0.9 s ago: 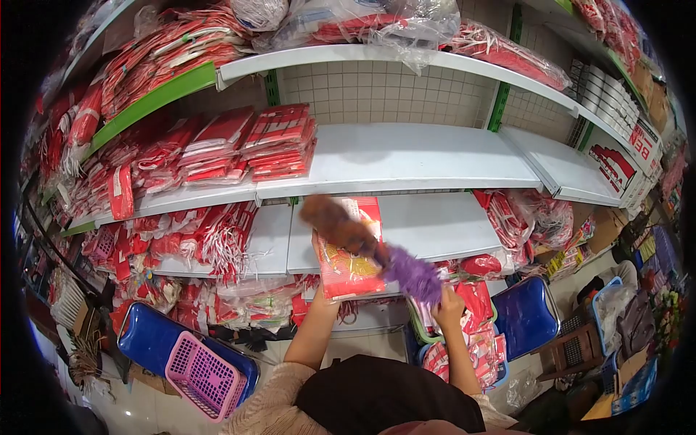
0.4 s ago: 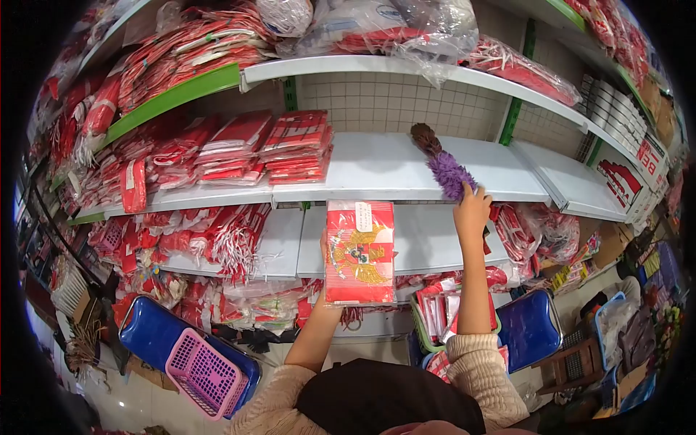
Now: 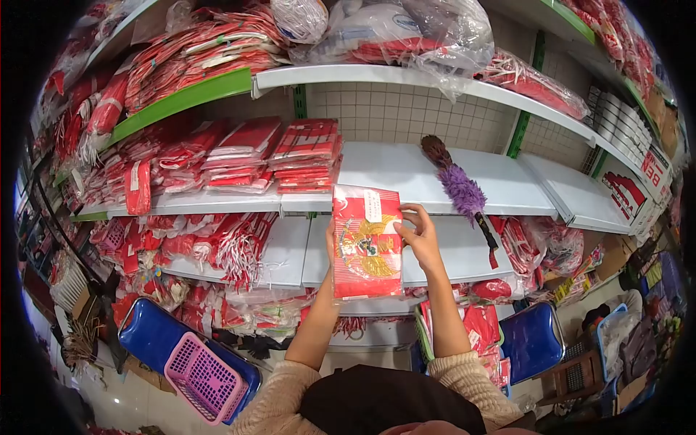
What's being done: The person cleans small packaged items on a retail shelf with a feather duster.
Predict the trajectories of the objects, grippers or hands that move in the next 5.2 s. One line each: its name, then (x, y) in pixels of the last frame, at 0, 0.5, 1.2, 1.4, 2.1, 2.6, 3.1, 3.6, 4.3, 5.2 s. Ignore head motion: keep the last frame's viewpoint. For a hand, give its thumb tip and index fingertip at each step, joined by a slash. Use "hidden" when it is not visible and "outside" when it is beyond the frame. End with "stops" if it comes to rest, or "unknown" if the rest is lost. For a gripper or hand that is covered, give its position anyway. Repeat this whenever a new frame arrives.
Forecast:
red packet with gold emblem: (367, 243) (370, 186) (365, 173) stops
red and white striped packet: hidden hidden hidden hidden (446, 384) (446, 384) (446, 384) (446, 384) (441, 401) (409, 330)
left hand: (333, 216)/(362, 206) (346, 208)/(343, 200) (342, 202)/(342, 193) (346, 206)/(343, 195) (421, 304)/(428, 295) (435, 378)/(442, 376) (437, 380)/(437, 376) (439, 380)/(438, 370) (433, 386)/(434, 384) (377, 281)/(403, 309)
right hand: (398, 222)/(400, 209) (387, 170)/(391, 165) (355, 182)/(362, 174) (356, 181)/(362, 174) (419, 309)/(426, 304) (434, 386)/(443, 385) (442, 402)/(445, 403) (442, 399)/(456, 400) (428, 423)/(433, 423) (458, 347)/(465, 339)

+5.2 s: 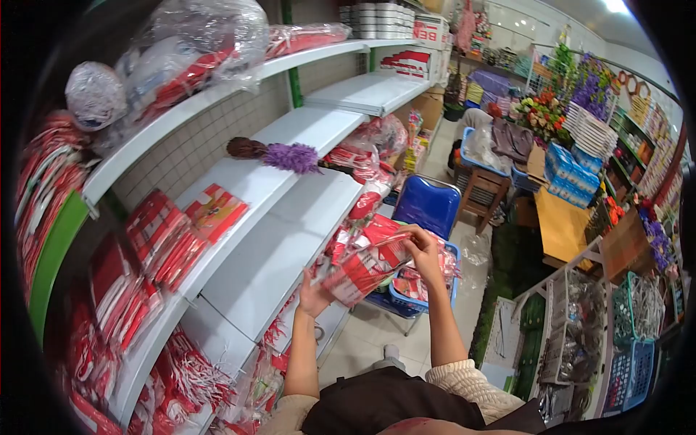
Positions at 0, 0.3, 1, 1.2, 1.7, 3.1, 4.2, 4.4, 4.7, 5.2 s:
purple and brown feather duster: (287, 157) (287, 157) (287, 157) (294, 159) (369, 217) (406, 226) (317, 169) (293, 162) (284, 156) (289, 157)
red and white striped packet: (364, 270) (337, 276) (298, 239) (296, 236) (310, 229) (344, 222) (293, 239) (283, 247) (279, 249) (290, 245)
left hand: (308, 269)/(343, 266) (319, 275)/(333, 271) (272, 239)/(285, 224) (269, 236)/(281, 222) (274, 231)/(298, 213) (316, 216)/(343, 208) (257, 240)/(274, 221) (246, 249)/(261, 228) (240, 252)/(255, 228) (252, 249)/(267, 232)
right hand: (403, 243)/(401, 235) (341, 237)/(329, 230) (324, 171)/(316, 157) (337, 181)/(334, 171) (388, 250)/(392, 246) (426, 261)/(430, 256) (362, 194)/(362, 180) (332, 176)/(329, 167) (309, 175)/(307, 159) (301, 222)/(296, 222)

